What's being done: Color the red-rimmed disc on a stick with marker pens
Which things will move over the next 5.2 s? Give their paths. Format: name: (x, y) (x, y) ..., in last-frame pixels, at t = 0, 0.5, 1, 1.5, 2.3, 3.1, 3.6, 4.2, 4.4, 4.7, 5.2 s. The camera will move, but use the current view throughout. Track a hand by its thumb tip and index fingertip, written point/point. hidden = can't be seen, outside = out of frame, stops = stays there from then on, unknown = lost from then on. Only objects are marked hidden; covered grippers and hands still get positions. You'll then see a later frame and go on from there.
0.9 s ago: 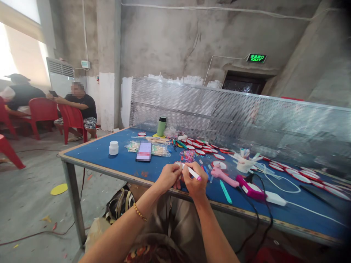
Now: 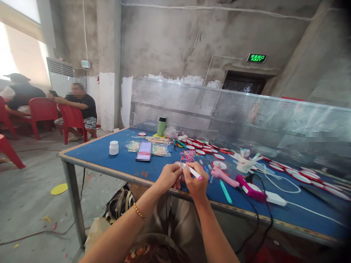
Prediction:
white marker with pink end: (194, 172) (193, 172) (192, 173) (192, 173) (194, 173) (194, 173) (195, 174) (197, 177) (199, 176) (209, 179) (232, 232)
small wooden craft stick: hidden hidden hidden hidden hidden hidden (180, 165) (180, 163) (181, 164) (183, 170) (189, 191)
left hand: (186, 170)/(183, 177) (187, 169)/(184, 177) (186, 170)/(185, 177) (186, 170)/(184, 177) (185, 170)/(184, 177) (185, 171)/(183, 177) (186, 169)/(184, 174) (184, 167)/(185, 172) (185, 166)/(186, 172) (189, 173)/(191, 179) (193, 198)/(197, 206)
right hand: (187, 165)/(185, 168) (186, 166)/(184, 168) (185, 166)/(183, 168) (186, 167)/(183, 168) (186, 167)/(184, 169) (187, 166)/(185, 169) (189, 167)/(186, 170) (191, 169)/(188, 169) (192, 167)/(189, 167) (200, 170)/(198, 167) (210, 208)/(206, 199)

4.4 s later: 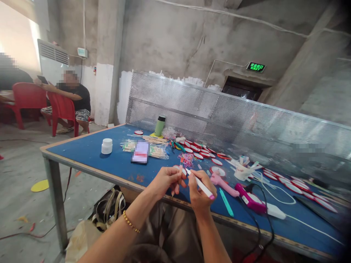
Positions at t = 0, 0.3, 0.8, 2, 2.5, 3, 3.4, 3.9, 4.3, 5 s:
white marker with pink end: (201, 185) (213, 190) outside (197, 178) stops
small wooden craft stick: (180, 169) (184, 176) (192, 203) (181, 168) hidden hidden hidden hidden hidden hidden
left hand: (186, 173)/(185, 179) (191, 182)/(191, 187) (197, 214)/(200, 221) (187, 170)/(185, 177) (187, 172)/(187, 178) stops
right hand: (193, 174)/(190, 174) (203, 179)/(200, 175) (218, 229)/(215, 219) (189, 170)/(186, 172) stops

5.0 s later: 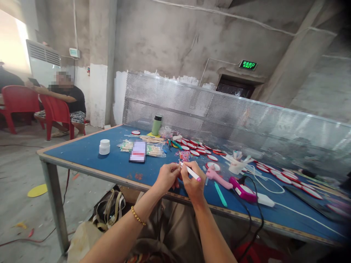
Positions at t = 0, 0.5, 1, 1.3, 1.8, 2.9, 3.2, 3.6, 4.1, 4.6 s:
white marker with pink end: (191, 172) (192, 171) (193, 172) (194, 172) (214, 177) (201, 176) (198, 175) (198, 175) (198, 175) hidden
right hand: (185, 165)/(183, 168) (186, 165)/(184, 167) (186, 165)/(184, 167) (186, 165)/(184, 168) (207, 167)/(205, 165) (194, 172)/(192, 173) (200, 167)/(197, 166) (220, 183)/(222, 187) (220, 184)/(212, 177) unknown

